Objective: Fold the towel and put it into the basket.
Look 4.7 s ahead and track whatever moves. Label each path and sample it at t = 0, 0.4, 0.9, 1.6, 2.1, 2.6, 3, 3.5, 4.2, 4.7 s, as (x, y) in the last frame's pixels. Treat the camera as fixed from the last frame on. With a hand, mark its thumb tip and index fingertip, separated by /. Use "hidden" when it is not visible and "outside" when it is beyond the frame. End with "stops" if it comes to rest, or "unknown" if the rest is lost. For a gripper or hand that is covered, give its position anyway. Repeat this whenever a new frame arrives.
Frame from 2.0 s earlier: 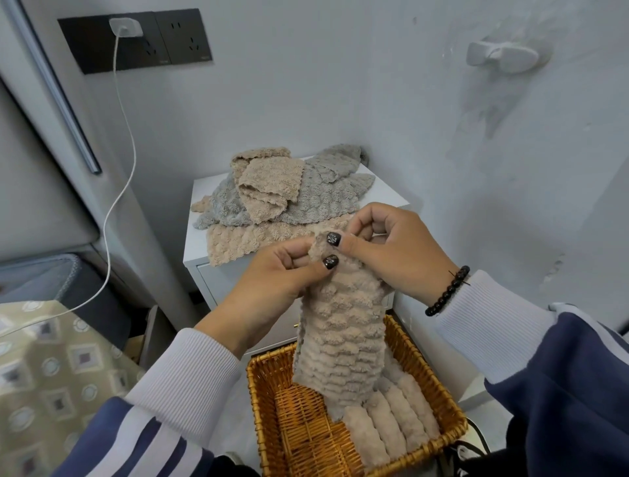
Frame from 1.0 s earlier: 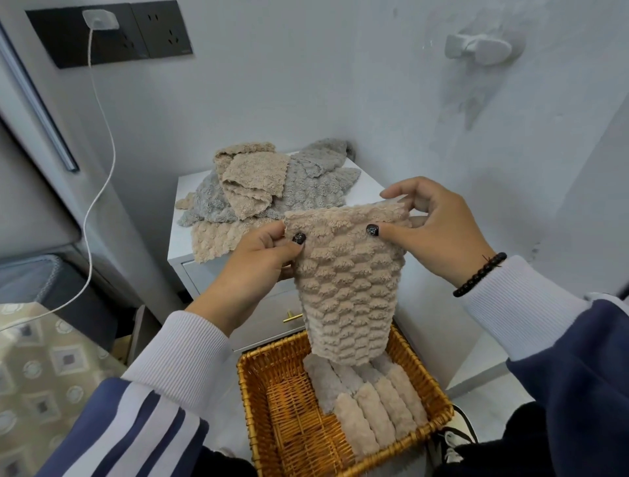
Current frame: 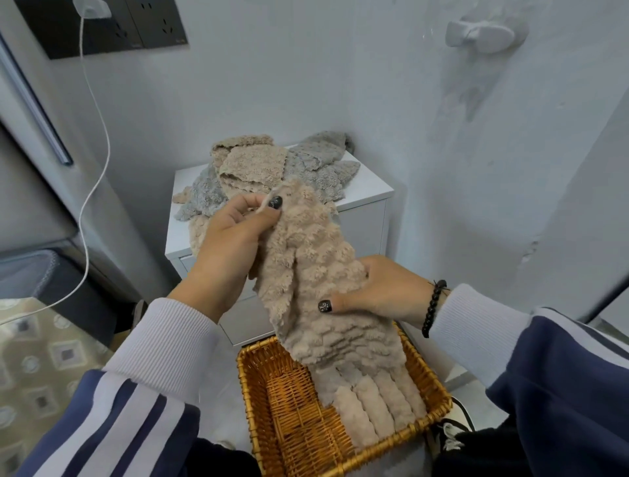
beige textured towel: (319, 280) (302, 262) (310, 252) (315, 273) (307, 252) (300, 265) (311, 279) (308, 289) (337, 259) (332, 288)
left hand: (276, 207)/(276, 209) (214, 206)/(221, 206) (222, 211)/(230, 222) (261, 223)/(270, 219) (236, 208)/(240, 214) (202, 256)/(211, 244) (247, 247)/(256, 253) (290, 243)/(305, 255) (295, 242)/(291, 231) (311, 286)/(316, 263)
right hand: (319, 305)/(317, 284) (363, 267)/(359, 266) (373, 199)/(373, 213) (354, 204)/(364, 199) (346, 214)/(361, 201) (382, 235)/(366, 221) (358, 248)/(362, 238) (314, 262)/(314, 237) (346, 241)/(365, 223) (324, 290)/(330, 262)

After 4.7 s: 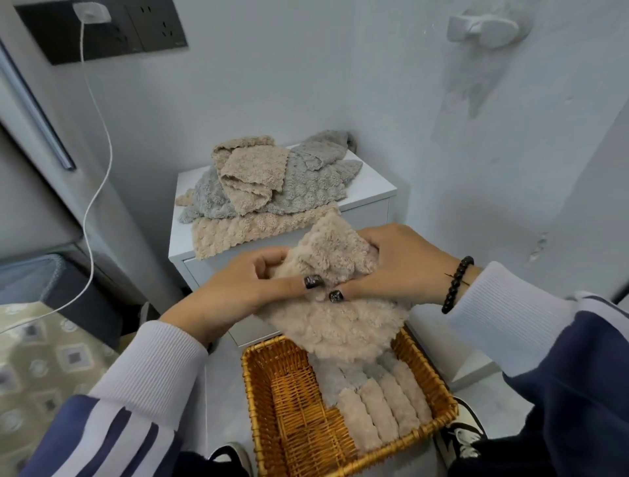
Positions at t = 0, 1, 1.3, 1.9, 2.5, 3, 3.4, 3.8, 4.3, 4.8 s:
beige textured towel: (334, 290) (309, 278) (327, 276) (324, 282) (305, 375) (325, 428) (313, 431) (320, 434) (333, 428) (331, 428)
left hand: (313, 288)/(318, 265) (271, 247)/(294, 250) (302, 298)/(300, 265) (255, 275)/(292, 264) (278, 390)/(286, 347) (304, 434)/(309, 410) (291, 409)/(305, 402) (305, 405)/(317, 399) (318, 407)/(331, 399) (318, 402)/(328, 384)
right hand: (326, 292)/(333, 264) (332, 277)/(319, 264) (354, 270)/(339, 256) (386, 288)/(339, 261) (320, 376)/(311, 352) (339, 434)/(332, 409) (320, 444)/(323, 422) (320, 441)/(330, 423) (340, 435)/(344, 429) (339, 427)/(347, 431)

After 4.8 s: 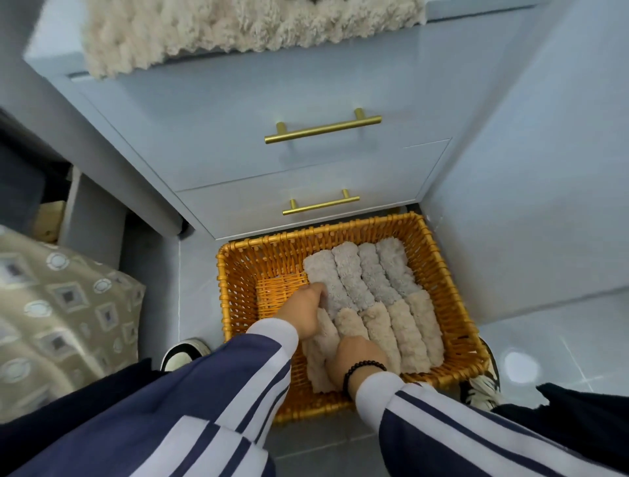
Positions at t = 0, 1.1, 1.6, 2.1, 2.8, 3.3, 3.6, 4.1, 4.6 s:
beige textured towel: (321, 349) (317, 332) stops
beige textured towel: outside outside outside outside outside outside outside (402, 223) (429, 163)
left hand: (311, 320)/(325, 300) (232, 127)/(265, 105) outside outside unknown
right hand: (332, 353)/(340, 355) (451, 189)/(458, 195) outside outside outside unknown

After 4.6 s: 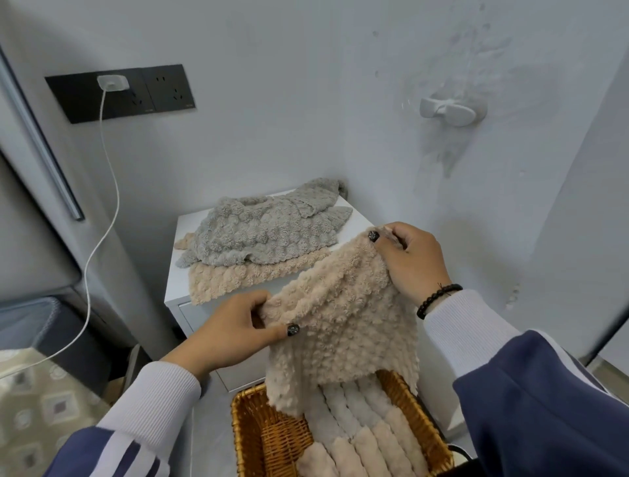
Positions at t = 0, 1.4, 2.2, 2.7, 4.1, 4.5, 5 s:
beige textured towel: (339, 320) (295, 328) (320, 365) (298, 368) (350, 303) (360, 283) (343, 294)
left hand: (295, 326)/(280, 317) (272, 313)/(275, 285) (281, 334)/(301, 300) (274, 307)/(279, 272) (310, 242)/(311, 247) (279, 234)/(282, 238) (266, 268)/(287, 245)
right hand: (377, 235)/(377, 248) (303, 283)/(302, 280) (289, 303)/(297, 299) (301, 295)/(313, 298) (372, 319)/(371, 304) (412, 275)/(426, 288) (417, 277)/(420, 263)

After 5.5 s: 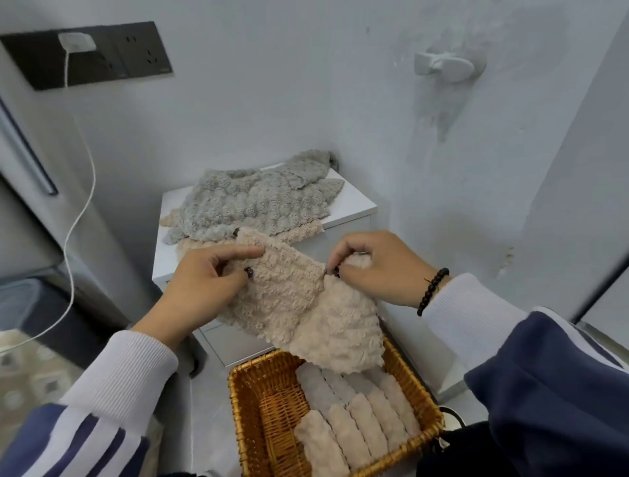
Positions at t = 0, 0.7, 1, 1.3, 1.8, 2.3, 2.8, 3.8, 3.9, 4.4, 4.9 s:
beige textured towel: (303, 303) (253, 318) (237, 320) (221, 317) (177, 281) (195, 322) (231, 319) (323, 278) (323, 270) (278, 291) (256, 355)
left hand: (243, 270)/(265, 251) (250, 286)/(258, 277) (248, 293)/(245, 252) (219, 278)/(220, 246) (151, 257)/(157, 240) (182, 274)/(185, 272) (220, 286)/(234, 295) (295, 287)/(301, 247) (288, 282)/(299, 243) (224, 283)/(255, 257) (239, 367)/(248, 311)
right hand: (341, 266)/(327, 269) (261, 272)/(264, 272) (247, 268)/(257, 266) (224, 262)/(241, 264) (194, 247)/(223, 242) (216, 304)/(216, 291) (264, 281)/(254, 286) (372, 290)/(349, 255) (365, 285)/(350, 246) (346, 267)/(314, 251) (284, 339)/(289, 310)

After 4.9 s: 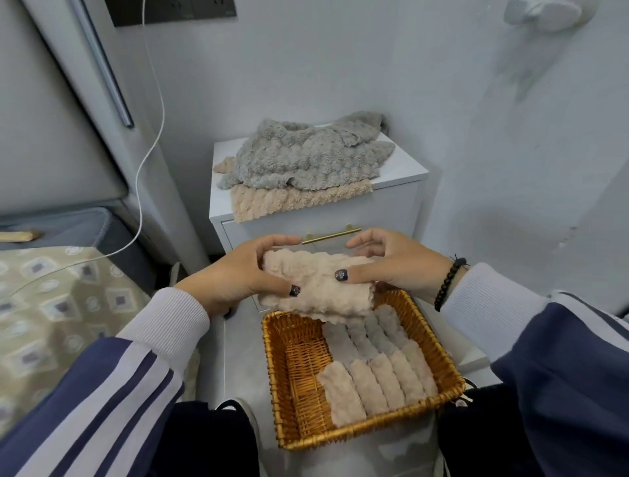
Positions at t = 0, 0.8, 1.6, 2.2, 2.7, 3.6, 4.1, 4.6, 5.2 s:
beige textured towel: (316, 284) (309, 381) (322, 390) (335, 385) (333, 384) (332, 384) (332, 384) (332, 384) hidden
gray textured towel: (311, 155) (311, 155) (311, 155) (311, 155) (311, 155) (311, 155) (311, 155) (311, 155) (329, 135)
left hand: (295, 297)/(304, 251) (291, 361)/(305, 354) (304, 378)/(319, 369) (326, 387)/(331, 374) (321, 386)/(326, 362) (306, 358)/(315, 336) (308, 281)/(310, 261) (286, 186)/(288, 167) (295, 142)/(297, 132)
right hand: (339, 277)/(343, 255) (312, 399)/(314, 385) (319, 412)/(331, 395) (351, 399)/(349, 395) (340, 402)/(344, 400) (363, 351)/(373, 356) (353, 276)/(366, 285) (331, 213)/(338, 229) (348, 206)/(353, 220)

